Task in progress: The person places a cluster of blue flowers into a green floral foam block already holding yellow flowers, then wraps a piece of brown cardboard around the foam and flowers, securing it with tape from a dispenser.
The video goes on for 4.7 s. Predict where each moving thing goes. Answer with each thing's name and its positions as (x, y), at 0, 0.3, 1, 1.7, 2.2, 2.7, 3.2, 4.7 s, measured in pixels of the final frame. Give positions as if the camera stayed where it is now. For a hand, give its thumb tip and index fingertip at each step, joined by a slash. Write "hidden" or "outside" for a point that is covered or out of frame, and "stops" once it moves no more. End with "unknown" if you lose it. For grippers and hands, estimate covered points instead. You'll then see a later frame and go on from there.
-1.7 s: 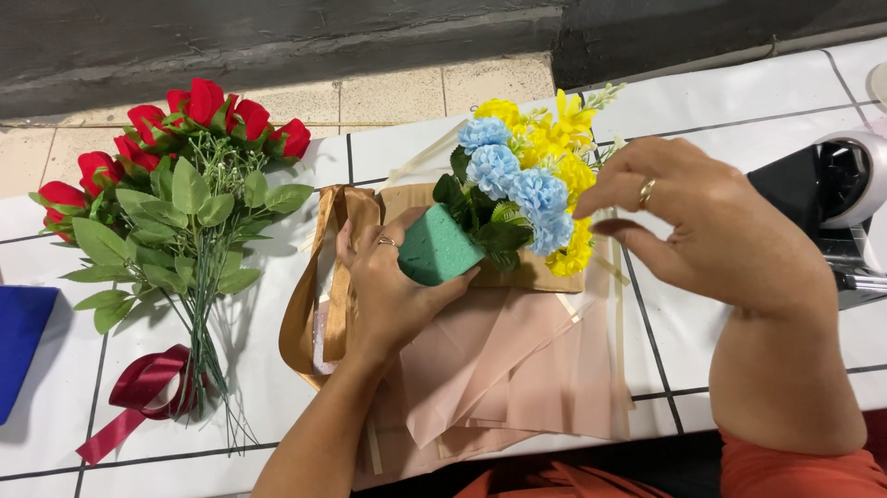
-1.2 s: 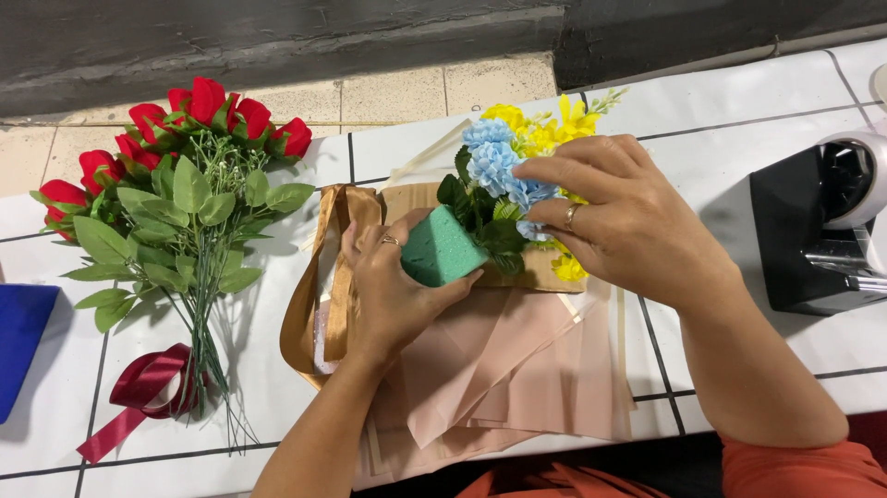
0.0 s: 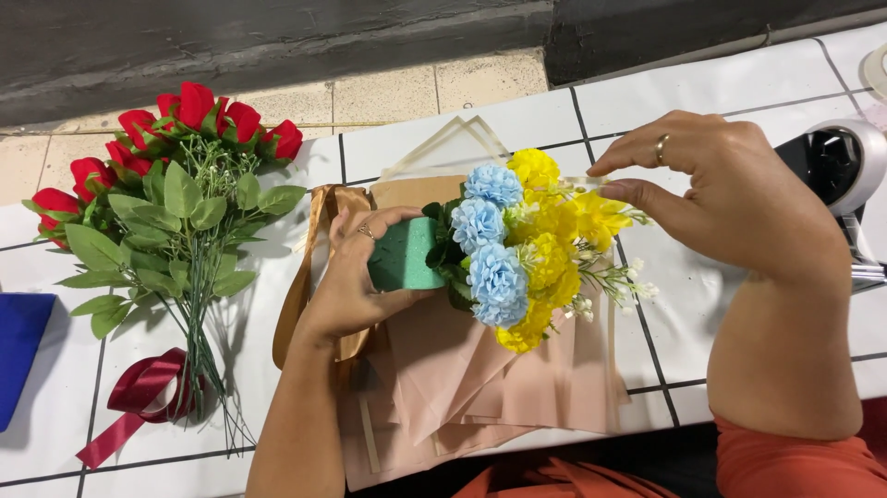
green foam block with blue and yellow flowers: (482, 249) (480, 246) (493, 259) (485, 263) (486, 262) (484, 264) (488, 264) (492, 265)
left hand: (429, 291)/(421, 217) (427, 285)/(416, 212) (430, 298)/(433, 227) (424, 294)/(436, 230) stops
right hand: (606, 188)/(596, 178) (618, 221)/(596, 237) (562, 183)/(531, 153) (524, 259)/(482, 221) (521, 210)/(505, 173) (482, 264)/(465, 209) (510, 228)/(475, 183) (540, 241)/(495, 226)

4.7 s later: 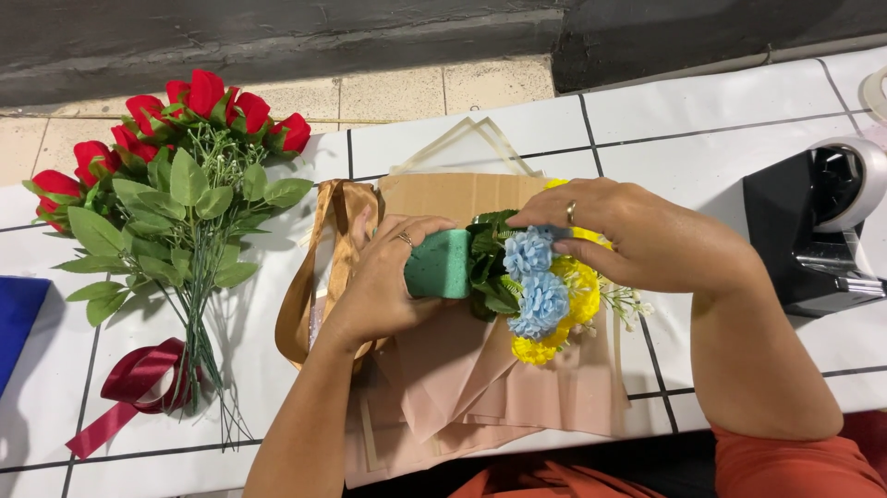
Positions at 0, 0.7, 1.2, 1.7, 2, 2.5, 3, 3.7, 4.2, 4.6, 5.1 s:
green foam block with blue and yellow flowers: (507, 266) (509, 263) (507, 264) (499, 251) (498, 251) (495, 233) (490, 213) (475, 174) stops
left hand: (454, 296)/(457, 231) (451, 298)/(458, 231) (452, 298)/(457, 231) (450, 290)/(444, 221) (449, 286)/(446, 220) (454, 278)/(434, 210) (460, 271)/(425, 204) (456, 253)/(401, 197) (460, 251)/(405, 198) stops
right hand: (559, 243)/(514, 227) (605, 219)/(522, 233) (553, 240)/(517, 244) (578, 287)/(533, 263) (540, 275)/(510, 273) (582, 235)/(564, 208) (535, 235)/(534, 186) (517, 246)/(542, 211) (512, 232)/(536, 171) (514, 214)/(525, 172) (519, 208)/(487, 221)

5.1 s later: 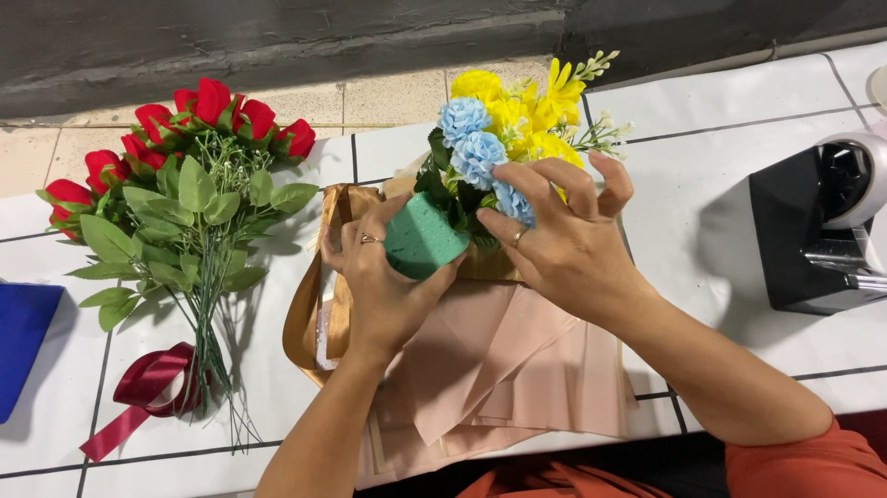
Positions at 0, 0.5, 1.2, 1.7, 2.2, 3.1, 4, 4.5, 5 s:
green foam block with blue and yellow flowers: (480, 180) (452, 159) (466, 165) (492, 145) (530, 119) (541, 136) (616, 104) (706, 64) (716, 86)
brown cardboard strip: (488, 263) (488, 263) (488, 263) (488, 263) (488, 263) (475, 214) (485, 185) (475, 164) (511, 258)
left hand: (461, 259)/(409, 204) (446, 246)/(377, 201) (468, 250)/(395, 201) (391, 216)/(420, 206) (376, 224)/(354, 179) (409, 271)/(407, 213) (423, 203)/(422, 195) (330, 193)/(317, 188) (418, 212)/(417, 206)
right hand: (518, 211)/(486, 224) (505, 322)/(509, 299) (445, 250)/(454, 225) (493, 181)/(501, 178) (553, 145)/(557, 161) (577, 164)/(578, 173) (655, 139)/(641, 160) (746, 117)/(701, 102) (764, 137)/(726, 137)

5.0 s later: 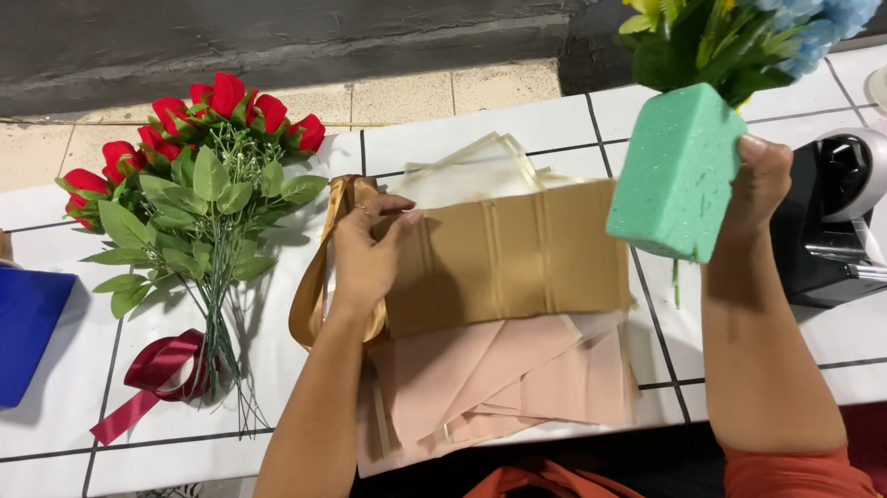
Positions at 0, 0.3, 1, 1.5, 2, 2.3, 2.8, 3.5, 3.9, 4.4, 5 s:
green foam block with blue and yellow flowers: (701, 94) (550, 161) (498, 204) (496, 210) (492, 209) (490, 210) (488, 208) (495, 207) (514, 214) (534, 239) (530, 242)
brown cardboard strip: (499, 257) (501, 293) (510, 280) (513, 280) (513, 278) (515, 278) (525, 278) (519, 297) (521, 300) (535, 306) (523, 312)
left hand: (413, 214)/(412, 208) (424, 212)/(400, 193) (421, 235)/(394, 193) (432, 230)/(403, 193) (475, 252)/(409, 187) (482, 267)/(412, 190) (473, 266)/(406, 193) (444, 245)/(426, 186) (458, 252)/(463, 212) (477, 257)/(467, 190) (443, 235)/(452, 196)
right hand: (748, 144)/(712, 144) (595, 195)/(594, 204) (525, 224)/(535, 238) (525, 227)/(534, 247) (518, 229)/(527, 248) (515, 231)/(521, 240) (550, 230)/(559, 209) (554, 248)/(548, 244) (544, 261)/(534, 229) (511, 290)/(489, 239) (508, 293)/(492, 238)

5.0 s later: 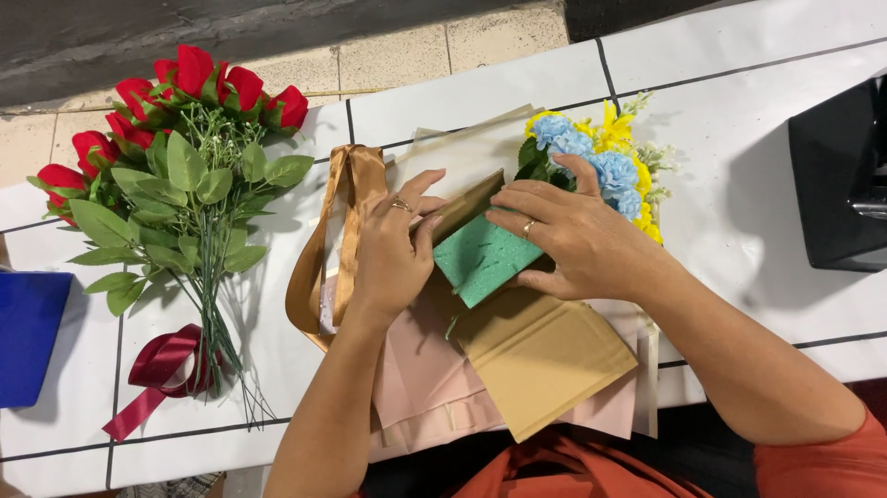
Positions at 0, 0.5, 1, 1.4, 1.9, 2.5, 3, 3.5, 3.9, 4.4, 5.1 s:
green foam block with blue and yellow flowers: (535, 219) (546, 218) (546, 214) (555, 215) (555, 216) (563, 217) (563, 217) (562, 219) (562, 220) (558, 220) (566, 216)
brown cardboard strip: (521, 321) (519, 330) (517, 318) (520, 319) (519, 320) (522, 320) (519, 320) (518, 320) (518, 318) (516, 318) (497, 328)
left hand: (439, 215)/(445, 173) (511, 319)/(485, 185) (506, 281)/(478, 179) (502, 284)/(483, 183) (500, 293)/(482, 181) (485, 290)/(490, 186) (494, 288)/(489, 189) (509, 295)/(506, 207) (501, 282)/(501, 229) (500, 280)/(497, 193) (501, 279)/(490, 207)
right hand: (513, 275)/(492, 217) (508, 271)/(506, 220) (529, 248)/(532, 167) (531, 263)/(516, 183) (537, 268)/(528, 191) (549, 261)/(533, 192) (544, 265)/(541, 171) (541, 263)/(534, 188) (539, 269)/(531, 182) (535, 270)/(522, 195) (555, 415)/(539, 351)

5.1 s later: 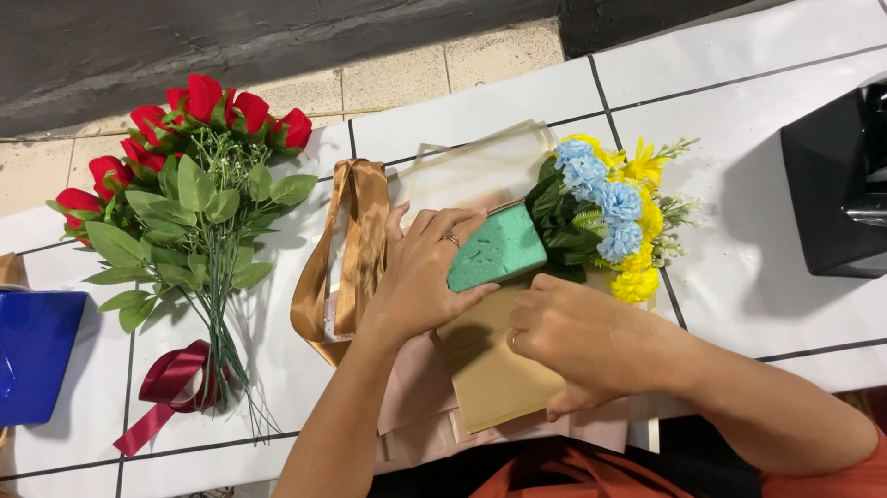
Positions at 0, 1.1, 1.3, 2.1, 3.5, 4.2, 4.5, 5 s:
green foam block with blue and yellow flowers: (557, 224) (556, 215) (556, 216) (573, 209) stops
brown cardboard strip: (493, 335) (497, 289) (495, 281) (477, 243) (477, 248) stops
left hand: (497, 287)/(484, 217) (480, 272)/(486, 218) (475, 262)/(489, 217) (464, 293)/(456, 225) (450, 256)/(428, 175) (461, 257)/(446, 187) (460, 251)/(451, 201) (463, 251)/(459, 219)
right hand: (552, 420)/(535, 356) (545, 288)/(527, 263) (538, 283)/(516, 257) (533, 271)/(532, 151) (512, 282)/(510, 163) (509, 286)/(504, 178) (507, 283)/(500, 206) (523, 284)/(501, 211)

